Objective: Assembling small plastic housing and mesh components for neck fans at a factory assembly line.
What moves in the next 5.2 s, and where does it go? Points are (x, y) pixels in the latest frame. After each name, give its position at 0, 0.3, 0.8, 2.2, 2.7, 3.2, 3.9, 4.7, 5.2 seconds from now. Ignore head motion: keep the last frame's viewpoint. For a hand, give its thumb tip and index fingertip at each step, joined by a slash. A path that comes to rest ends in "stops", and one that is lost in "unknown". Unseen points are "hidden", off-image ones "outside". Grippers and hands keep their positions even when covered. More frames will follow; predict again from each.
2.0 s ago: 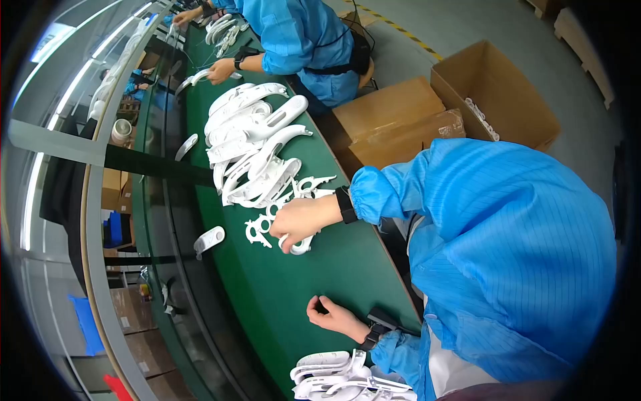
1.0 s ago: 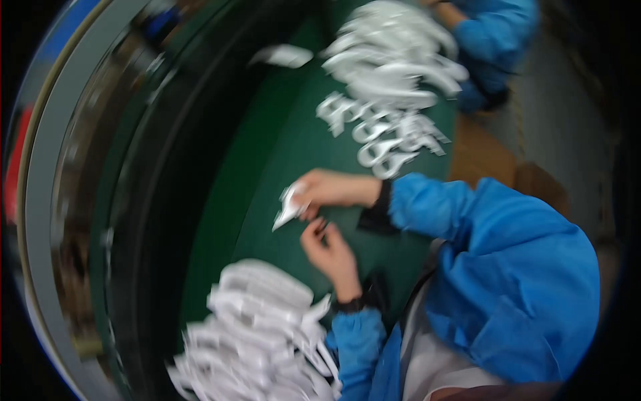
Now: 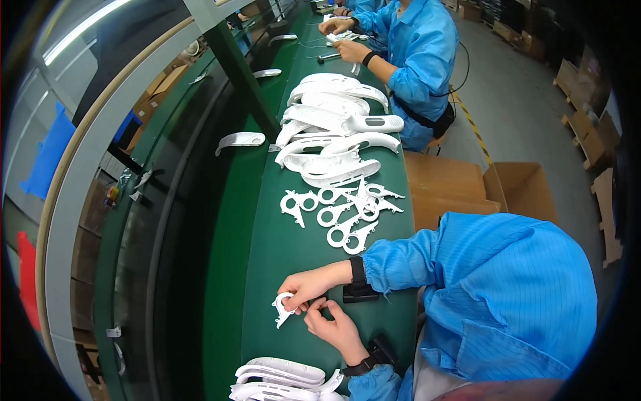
white plastic ring bracket: (283, 308) (283, 308) (283, 307) (282, 309) (281, 308) (282, 309) (287, 308) (217, 293) (324, 291)
curved white fan housing: hidden hidden (227, 395) (227, 395) (227, 395) (227, 395) (227, 395) (211, 350) (326, 320)
left hand: (331, 303)/(324, 301) (332, 301)/(325, 300) (332, 301)/(330, 301) (333, 300)/(331, 301) (333, 300)/(331, 301) (334, 299)/(332, 301) (336, 298)/(333, 299) (325, 296)/(290, 299) (303, 306)/(296, 295)
right hand: (286, 311)/(292, 312) (287, 311)/(293, 312) (287, 310)/(293, 312) (287, 311)/(293, 313) (289, 310)/(295, 312) (288, 310)/(295, 312) (286, 305)/(294, 308) (233, 304)/(226, 296) (352, 314)/(352, 296)

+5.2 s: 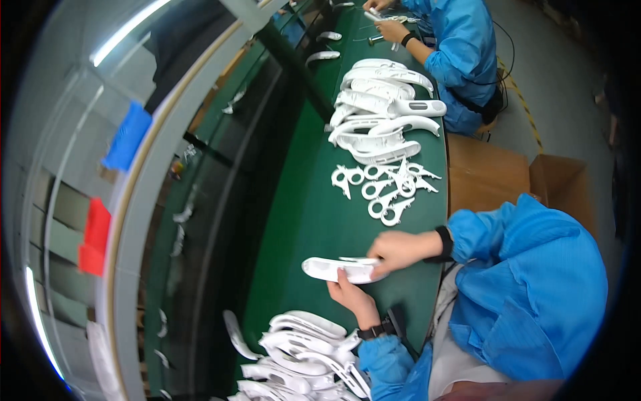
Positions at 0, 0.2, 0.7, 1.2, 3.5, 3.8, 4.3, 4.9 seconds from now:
white plastic ring bracket: (361, 261) (367, 251) (400, 233) (394, 263) (285, 198) (285, 198) (285, 198) hidden
curved white fan housing: (339, 270) (350, 266) (390, 263) (386, 264) (276, 193) (276, 193) (276, 193) hidden
curved white fan housing: (236, 336) (236, 336) (236, 336) (236, 336) (257, 262) (343, 269) (371, 269) (375, 273)
white plastic ring bracket: (396, 213) (396, 213) (396, 213) (396, 213) (396, 213) (396, 213) (390, 212) (388, 239)
left hand: (337, 269)/(334, 260) (341, 265)/(327, 255) (375, 264)/(368, 250) (393, 270)/(387, 270) (375, 263)/(369, 258) (321, 283)/(331, 262) (354, 275)/(351, 272) (366, 263)/(369, 260)
right hand: (376, 280)/(380, 265) (384, 249)/(383, 255) (400, 222)/(408, 226) (405, 253)/(407, 247) (276, 275)/(280, 269) (375, 285)/(372, 273) (393, 218)/(374, 209) (378, 220)/(379, 220)

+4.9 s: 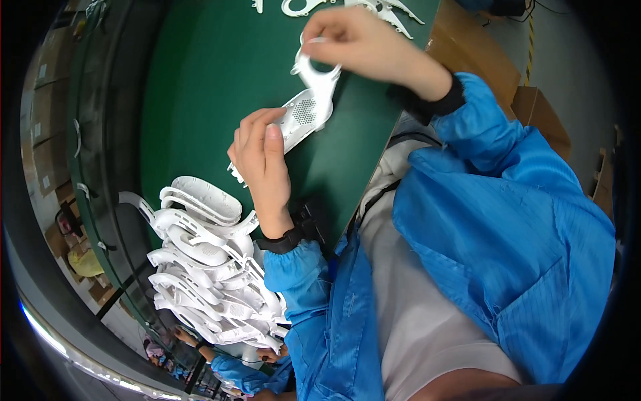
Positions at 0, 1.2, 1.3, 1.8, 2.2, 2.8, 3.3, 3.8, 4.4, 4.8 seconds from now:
curved white fan housing: (290, 124) (285, 123) (285, 125) (293, 97) (178, 26) (178, 26) (178, 26) (178, 26) (178, 26) hidden
white plastic ring bracket: (319, 80) (305, 109) (305, 110) (310, 86) (188, 36) (188, 36) (188, 36) (188, 36) hidden hidden
curved white fan housing: (138, 205) (138, 205) (138, 205) (138, 205) (138, 205) (154, 112) (274, 87) (293, 107) (293, 109) (175, 236)
white plastic ring bracket: (317, 32) (317, 32) (317, 32) hidden hidden hidden hidden (318, 38) (325, 38) (352, 53)
left hand: (273, 124)/(281, 114) (303, 127)/(286, 118) (300, 127)/(283, 117) (258, 135)/(249, 126) (273, 120)/(275, 120) (282, 115)/(281, 112) (245, 124)/(241, 119) (257, 101)/(257, 103) (277, 125)/(255, 99) (182, 234)/(166, 231)
right hand: (309, 54)/(312, 54) (320, 117)/(300, 98) (320, 118)/(303, 99) (289, 95)/(297, 80) (187, 51)/(189, 36) (155, 125)/(154, 113) (277, 73)/(281, 71) (334, 48)/(299, 38) (322, 35)/(335, 32) (341, 46)/(354, 46)

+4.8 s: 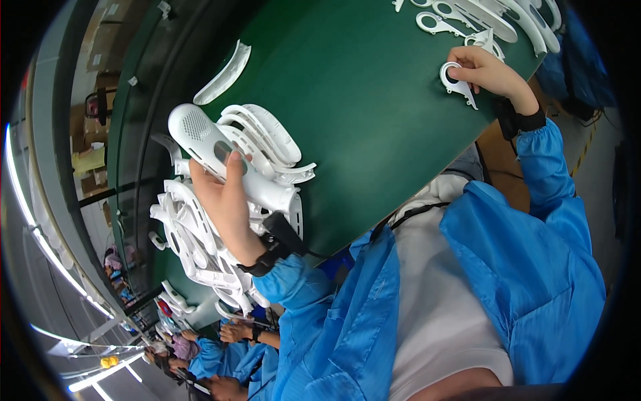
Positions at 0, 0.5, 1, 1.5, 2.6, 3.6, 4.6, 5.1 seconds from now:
curved white fan housing: (220, 155) (231, 172) stops
white plastic ring bracket: (457, 81) (457, 83) (356, 43) (292, 27) (421, 70) (387, 108) outside outside
curved white fan housing: (225, 76) (225, 76) (225, 76) (246, 46) (388, 105) (374, 110) outside outside
curved white fan housing: (167, 145) (167, 145) (167, 145) (167, 145) (167, 145) (167, 145) (167, 145) (168, 81)
left hand: (237, 153)/(219, 144) (276, 161)/(235, 152) (374, 68)/(376, 69) (349, 70)/(352, 70) (369, 89)/(368, 80) (376, 119)/(364, 105) (383, 88)/(380, 81) (376, 83)/(368, 70)
right hand: (447, 72)/(455, 76) (452, 75)/(445, 71) (340, 35)/(312, 7) (284, 22)/(286, 17) (419, 61)/(426, 56) (394, 119)/(379, 99) outside (237, 36)/(245, 29)

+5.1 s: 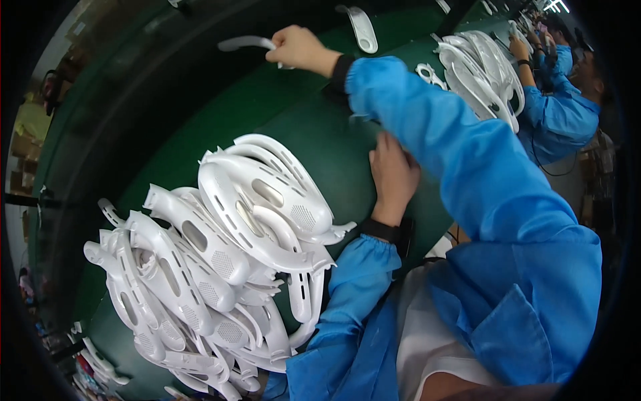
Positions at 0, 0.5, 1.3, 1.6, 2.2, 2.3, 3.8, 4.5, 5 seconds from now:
curved white fan housing: (252, 43) (371, 131) (391, 163) (399, 161) (408, 162) (409, 163) (348, 28) (409, 27) (409, 27)
white plastic ring bracket: (465, 116) (465, 116) (458, 112) (463, 157) (450, 167) (451, 168) hidden (415, 39) (415, 39)
curved white fan housing: hidden hidden hidden (474, 164) (474, 164) (474, 164) (474, 164) (444, 62) (475, 151)
left hand: (411, 150)/(406, 137) (382, 137)/(377, 127) (392, 159)/(398, 150) (418, 171)/(419, 155) (416, 176)/(409, 174) (416, 176)/(410, 174) (418, 156)/(421, 152) (383, 142)/(376, 129) (388, 143)/(374, 126)
right hand: (278, 52)/(286, 49) (426, 205)/(421, 189) (439, 96)/(444, 96) (449, 145)/(445, 150) (432, 172)/(433, 169) (431, 173)/(434, 167) (331, 42)/(342, 29) (344, 74)/(344, 72) (448, 180)/(448, 158)

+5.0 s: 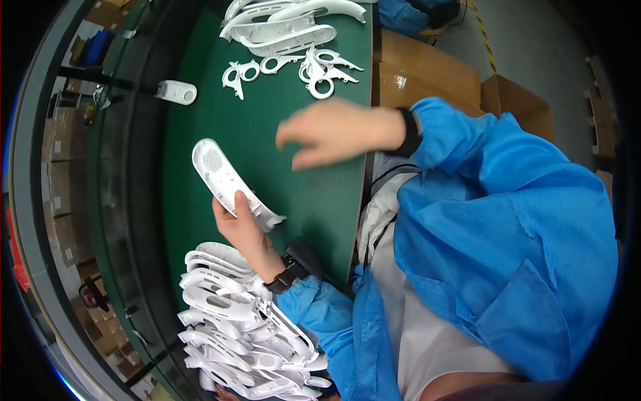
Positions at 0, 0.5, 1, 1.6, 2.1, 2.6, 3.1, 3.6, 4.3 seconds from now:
curved white fan housing: (230, 185) (270, 171) (261, 168) (259, 164) (260, 166) (273, 157) (190, 88) stops
white plastic ring bracket: (319, 82) (314, 83) (279, 145) (274, 150) (275, 151) (290, 140) (205, 86) stops
left hand: (239, 189)/(229, 182) (270, 186)/(259, 165) (256, 172)/(243, 156) (274, 166)/(266, 168) (271, 161)/(255, 155) (268, 157)/(251, 143) (271, 158)/(266, 157) (275, 153)/(272, 151) (267, 158)/(270, 159)
right hand: (303, 164)/(291, 143) (319, 93)/(308, 84) (273, 143)/(279, 142) (285, 148)/(288, 138) (287, 152)/(269, 137) (273, 145)/(277, 131) (217, 110)/(210, 102) (217, 111)/(215, 112) (344, 65)/(332, 38)

